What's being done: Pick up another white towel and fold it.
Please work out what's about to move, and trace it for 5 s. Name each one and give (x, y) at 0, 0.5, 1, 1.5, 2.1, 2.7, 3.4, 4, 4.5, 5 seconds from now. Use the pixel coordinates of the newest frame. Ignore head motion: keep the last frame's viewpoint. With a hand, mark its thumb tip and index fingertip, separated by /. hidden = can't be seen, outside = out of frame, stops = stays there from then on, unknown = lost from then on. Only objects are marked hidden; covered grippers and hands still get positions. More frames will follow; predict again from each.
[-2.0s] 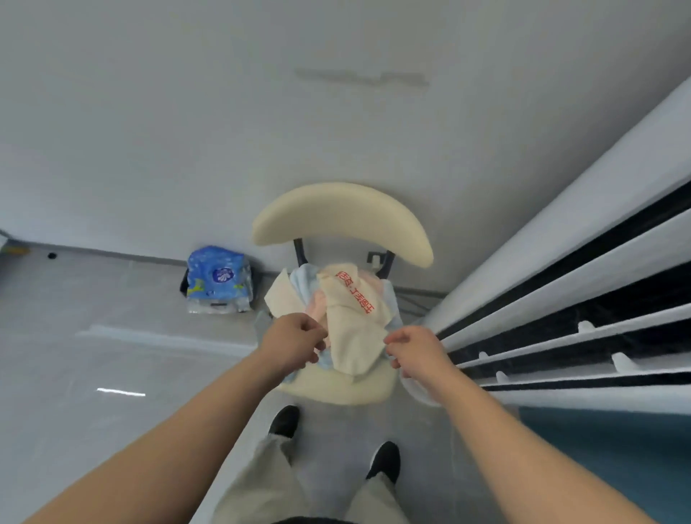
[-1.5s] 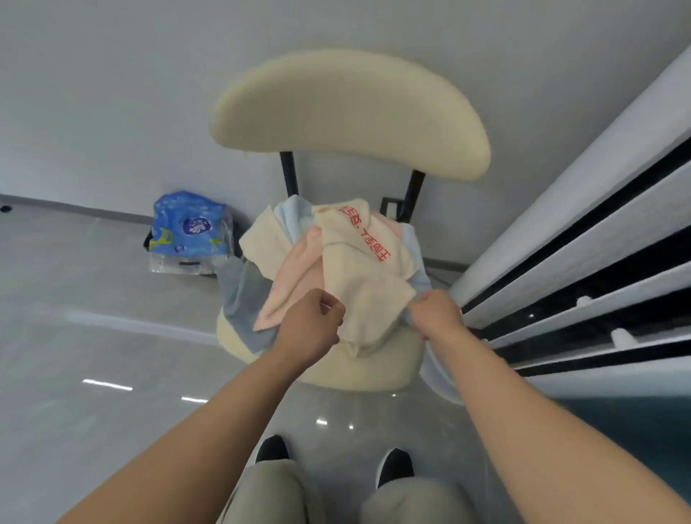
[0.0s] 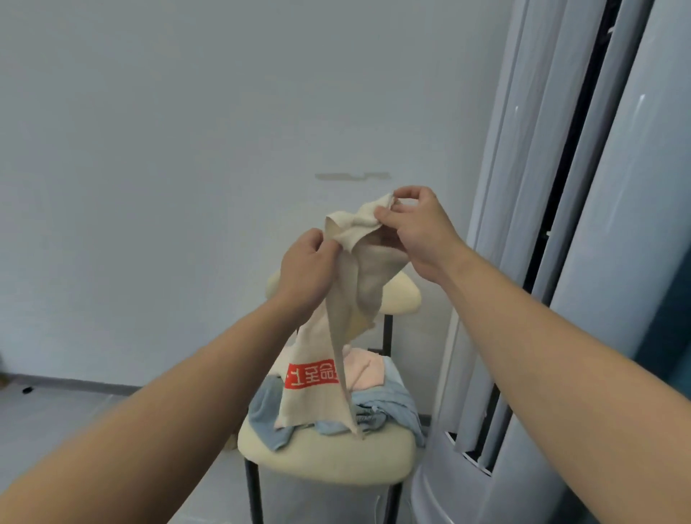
white towel with red lettering: (337, 313) (313, 344) (334, 350) (309, 367) (338, 328) (347, 346) (362, 331) (368, 335) (294, 368) (320, 372)
left hand: (335, 235)/(337, 252) (324, 226)/(321, 238) (326, 230)/(317, 240) (332, 247)/(327, 242) (250, 299)/(267, 302) (245, 297)/(242, 293) (327, 310)/(308, 343) (367, 339)/(345, 353) (258, 287)/(271, 290) (233, 305)/(234, 305)
right hand: (376, 211)/(389, 197) (399, 242)/(386, 243) (369, 283)/(371, 277) (365, 274)/(358, 272) (393, 234)/(381, 240) (416, 242)/(413, 245) (385, 236)/(361, 220) (353, 248)/(380, 252) (409, 342)/(421, 339) (398, 299)/(418, 312)

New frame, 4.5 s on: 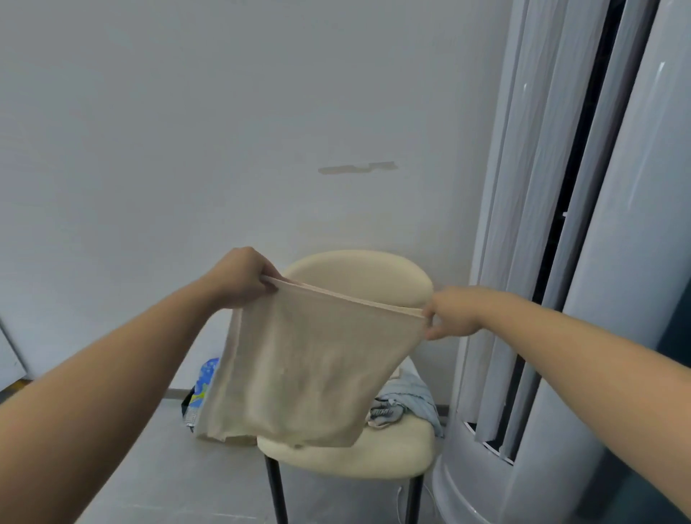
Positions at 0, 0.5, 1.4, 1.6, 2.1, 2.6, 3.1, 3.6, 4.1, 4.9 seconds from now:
white towel with red lettering: (308, 365) (334, 368) (348, 367) (349, 367) (349, 365) (340, 353) (327, 375) (334, 385) (367, 349) (370, 333)
left hand: (267, 287)/(280, 289) (242, 306)/(244, 306) (282, 314)/(279, 314) (278, 304)/(277, 306) (267, 305)/(269, 296) (256, 286)/(250, 293) (318, 285)/(312, 266) (334, 303)/(317, 284) (346, 332)/(340, 323) (276, 302)/(278, 288)
right hand: (424, 335)/(435, 331) (410, 291)/(431, 303) (433, 288)/(439, 287) (445, 285)/(445, 287) (432, 282)/(430, 283) (418, 276)/(418, 278) (385, 313)/(386, 297) (337, 280)/(338, 281) (397, 217)/(397, 221) (477, 226)/(475, 230)

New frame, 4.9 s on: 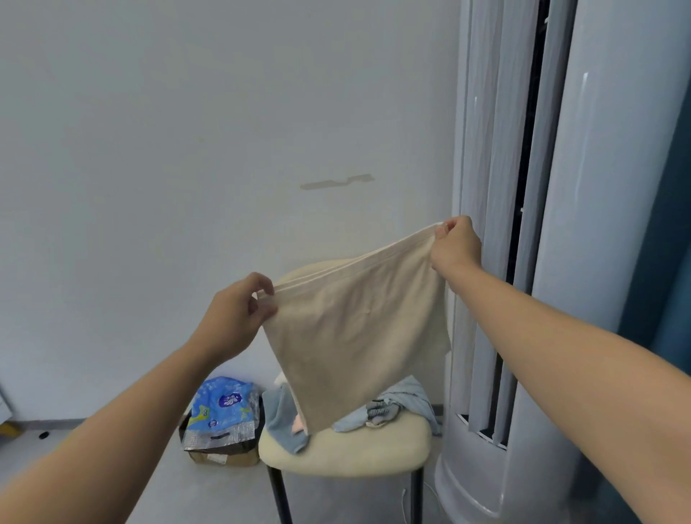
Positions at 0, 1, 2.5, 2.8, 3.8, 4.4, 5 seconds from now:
white towel with red lettering: (358, 330) (356, 335) (349, 378) (340, 372) (298, 366) (297, 371) (333, 352)
left hand: (269, 308)/(270, 295) (268, 295)/(270, 297) (347, 301)/(348, 300) (327, 307)/(334, 302) (284, 307)/(295, 293) (266, 310)/(279, 297) (279, 293)/(287, 292)
right hand: (445, 226)/(445, 230) (441, 240)/(443, 242) (351, 312)/(337, 295) (371, 311)/(362, 293) (345, 341)/(338, 322) (326, 316)/(348, 322) (341, 284)/(352, 273)

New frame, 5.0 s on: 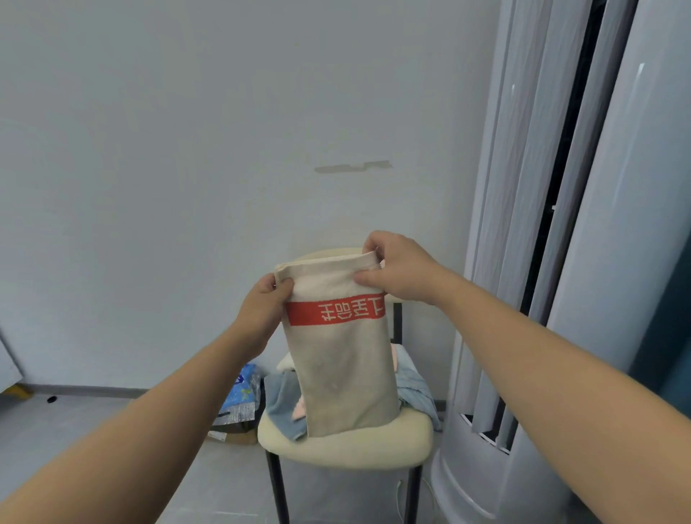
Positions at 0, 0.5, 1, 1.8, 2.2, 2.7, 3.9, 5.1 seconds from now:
white towel with red lettering: (340, 346) (328, 378) (349, 372) (350, 293) (347, 347) (347, 359) (334, 352) (37, 235)
left hand: (287, 280)/(296, 279) (293, 279)/(305, 289) (316, 336)/(298, 325) (316, 274)/(315, 274) (325, 314)/(330, 325) (321, 346)/(327, 352) (315, 354)/(320, 355) outside/(4, 239)
right hand: (354, 275)/(366, 264) (353, 346)/(347, 346) (369, 325)/(370, 327) (381, 243)/(385, 245) (375, 316)/(370, 324) (362, 351)/(354, 358) (364, 341)/(350, 333) (72, 214)/(97, 221)

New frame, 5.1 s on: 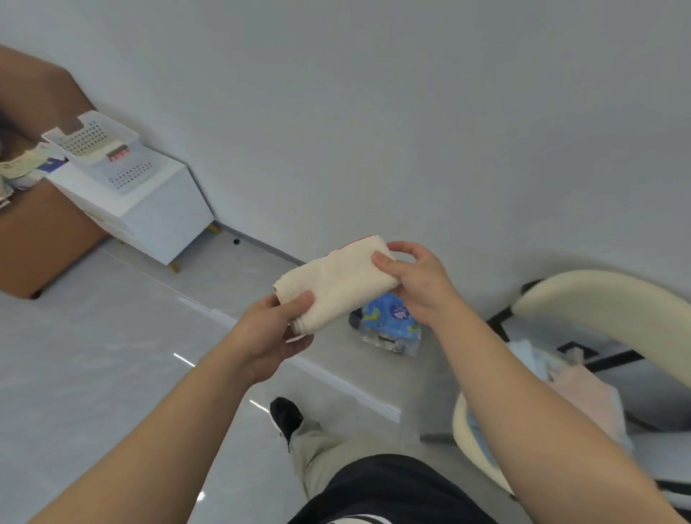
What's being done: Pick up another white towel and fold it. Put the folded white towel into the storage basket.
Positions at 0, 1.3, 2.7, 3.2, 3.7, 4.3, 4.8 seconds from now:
white towel with red lettering: (337, 284) (51, 97) (83, 132) (88, 138) (49, 90) hidden hidden
left hand: (312, 297)/(310, 294) (33, 100)/(39, 105) (71, 154)/(94, 155) (77, 158)/(91, 164) (35, 103)/(30, 104) (74, 87)/(69, 94) (156, 181)/(145, 185)
right hand: (372, 258)/(385, 250) (63, 88)/(80, 100) (97, 141)/(105, 139) (96, 153)/(108, 147) (78, 122)/(90, 125) (81, 117)/(82, 119) (153, 213)/(155, 211)

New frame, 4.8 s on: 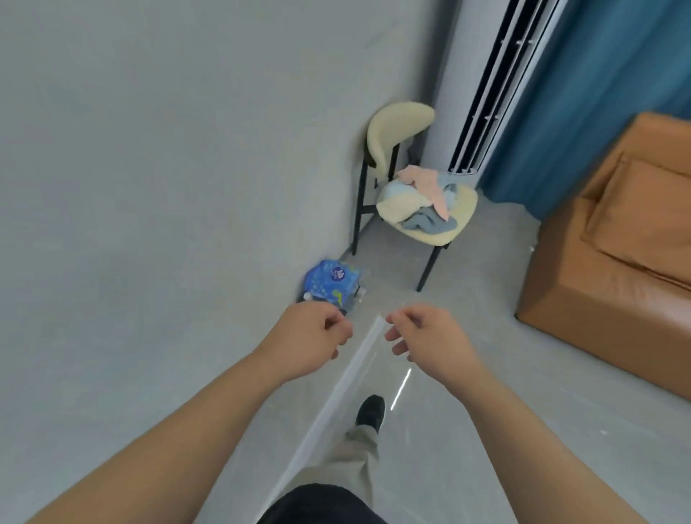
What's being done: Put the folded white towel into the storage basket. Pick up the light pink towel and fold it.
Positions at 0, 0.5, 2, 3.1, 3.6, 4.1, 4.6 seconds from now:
light pink towel: (426, 186) (426, 186) (426, 186) (434, 183) (487, 149) (503, 153) (495, 146)
left hand: (345, 325)/(346, 341) (504, 185)/(504, 193) (490, 133)/(493, 136) (461, 200)/(460, 206) (520, 112)/(515, 116) (537, 98)/(532, 107) (529, 114)/(525, 113)
right hand: (397, 314)/(386, 322) (538, 185)/(529, 191) (503, 111)/(505, 116) (494, 162)/(495, 167) (513, 142)/(506, 133) (529, 116)/(529, 108) (529, 105)/(526, 103)

